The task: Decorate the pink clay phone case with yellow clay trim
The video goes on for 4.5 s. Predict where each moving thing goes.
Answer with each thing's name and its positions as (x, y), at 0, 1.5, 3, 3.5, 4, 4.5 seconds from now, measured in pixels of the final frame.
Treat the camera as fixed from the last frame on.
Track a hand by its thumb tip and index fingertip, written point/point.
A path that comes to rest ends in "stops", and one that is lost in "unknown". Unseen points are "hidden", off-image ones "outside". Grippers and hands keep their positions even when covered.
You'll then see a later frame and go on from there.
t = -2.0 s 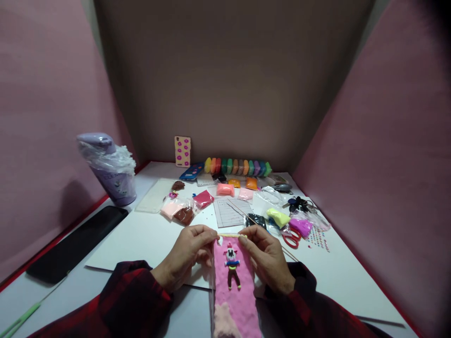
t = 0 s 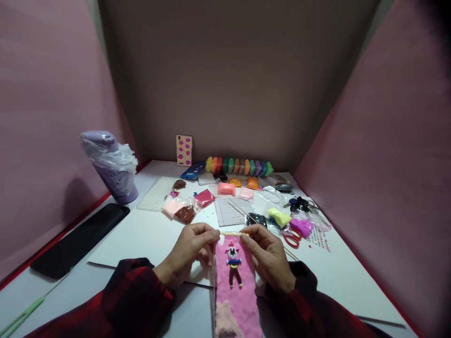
pink clay phone case: (237, 286) (236, 287) (236, 277) (235, 284) stops
left hand: (221, 231)/(216, 241) (222, 231)/(218, 239) (220, 233)/(221, 223) (222, 229)/(221, 234) (219, 224)/(220, 238) (225, 236)/(224, 230)

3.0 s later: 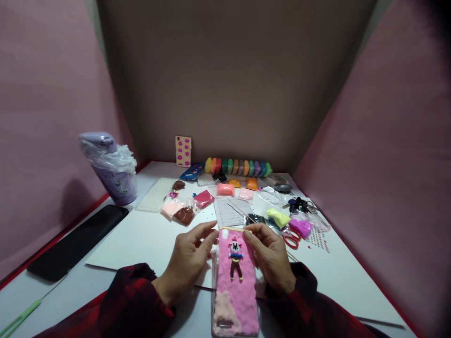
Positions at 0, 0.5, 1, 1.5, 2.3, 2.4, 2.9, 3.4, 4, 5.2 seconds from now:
pink clay phone case: (235, 279) (234, 285) (235, 286) (235, 285) (232, 285) (232, 287) (233, 283) (232, 287) (229, 291) (225, 294)
thin yellow clay strip: (232, 228) (231, 232) (231, 233) (233, 233) (234, 231) (235, 234) (227, 232) hidden hidden (231, 240)
left hand: (219, 234)/(221, 224) (222, 230)/(220, 235) (219, 226)/(219, 239) (224, 237)/(223, 232) (225, 239)/(221, 233) (226, 241)/(223, 235) (226, 242)/(223, 232) (226, 237)/(224, 243) (227, 241)/(225, 244) (227, 242)/(226, 244)
right hand: (246, 232)/(246, 233) (242, 236)/(243, 235) (243, 236)/(243, 236) (244, 235)/(244, 236) (248, 227)/(242, 232) (241, 227)/(236, 231) (231, 235)/(227, 233) (231, 237)/(227, 235) (232, 239)/(226, 240) (239, 245)/(225, 239)

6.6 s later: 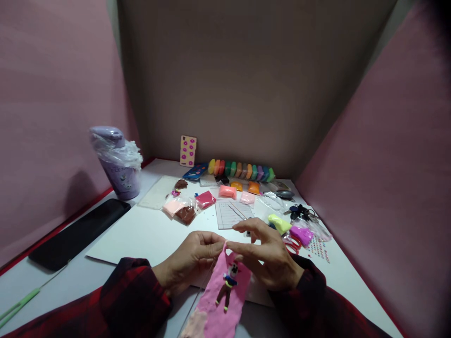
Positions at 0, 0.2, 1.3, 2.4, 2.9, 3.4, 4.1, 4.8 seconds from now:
pink clay phone case: (223, 296) (223, 295) (224, 295) (224, 296) (224, 296) (223, 296) (220, 296) (226, 285)
left hand: (228, 243)/(228, 249) (229, 243)/(227, 249) (229, 244)/(226, 249) (230, 244)/(227, 249) (228, 242)/(226, 248) (227, 244)/(225, 249) (227, 242)/(228, 248) (222, 233)/(220, 239)
right hand: (241, 256)/(228, 247) (245, 252)/(232, 243) (243, 251)/(230, 242) (241, 247)/(230, 240) (239, 251)/(227, 243) (238, 251)/(226, 241) (233, 257)/(224, 248) (243, 238)/(240, 243)

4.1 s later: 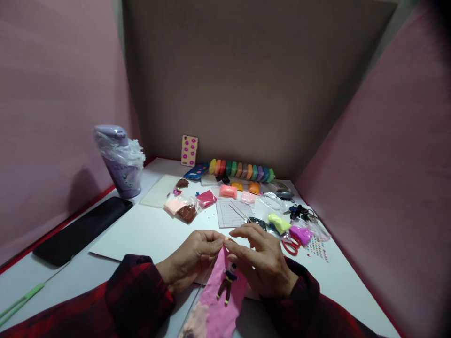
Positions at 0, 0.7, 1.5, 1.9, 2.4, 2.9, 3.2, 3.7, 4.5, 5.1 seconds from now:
pink clay phone case: (222, 292) (227, 282) (232, 291) (228, 288) (232, 285) stops
left hand: (228, 240)/(229, 246) (224, 231)/(222, 237) (224, 229)/(222, 237) (224, 229)/(221, 234) (224, 228)/(221, 233) (224, 230)/(221, 234) (225, 231)/(220, 234) (224, 230)/(219, 235) (224, 232)/(217, 236) (223, 233)/(218, 237)
right hand: (234, 255)/(226, 245) (244, 236)/(241, 242) (243, 244)/(244, 245) (245, 244)/(241, 243) (248, 241)/(247, 240) stops

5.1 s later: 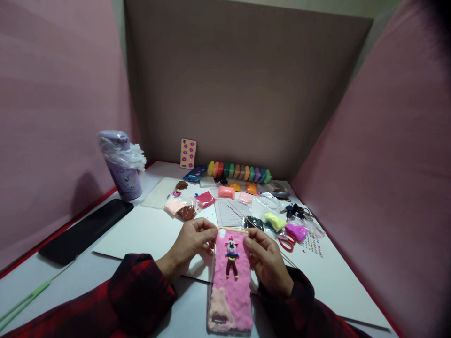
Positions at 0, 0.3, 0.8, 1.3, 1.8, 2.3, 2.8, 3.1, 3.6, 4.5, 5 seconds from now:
red-handled scissors: (283, 239) (283, 239) (283, 239) (283, 239) (305, 246) (245, 247) (243, 245) (242, 245) (243, 243) (240, 240) (239, 239)
right hand: (244, 237)/(243, 236) (245, 236)/(243, 233) (288, 228)/(287, 233) (290, 239)/(287, 234) (314, 254)/(305, 245) (257, 254)/(245, 240) (255, 254)/(243, 241) (254, 254)/(244, 240) (253, 248)/(244, 239) (258, 246)/(245, 236) (255, 245)/(244, 234)

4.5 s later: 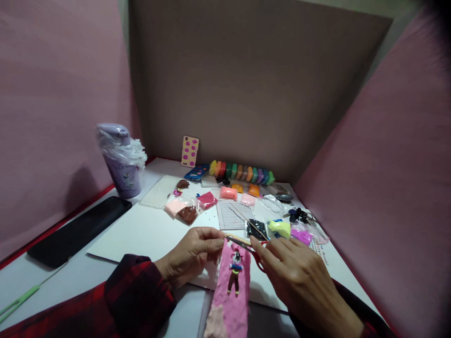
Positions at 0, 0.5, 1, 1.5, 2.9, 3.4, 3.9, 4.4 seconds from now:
red-handled scissors: (250, 250) (250, 249) (250, 249) (250, 250) (251, 252) (251, 249) (258, 239) (274, 242)
right hand: (265, 254)/(251, 242) (262, 253)/(251, 241) (262, 254)/(250, 242) (261, 255)/(250, 244) (266, 256)/(252, 248) (261, 253)/(251, 241) (267, 243)/(258, 233) (288, 240)/(279, 239)

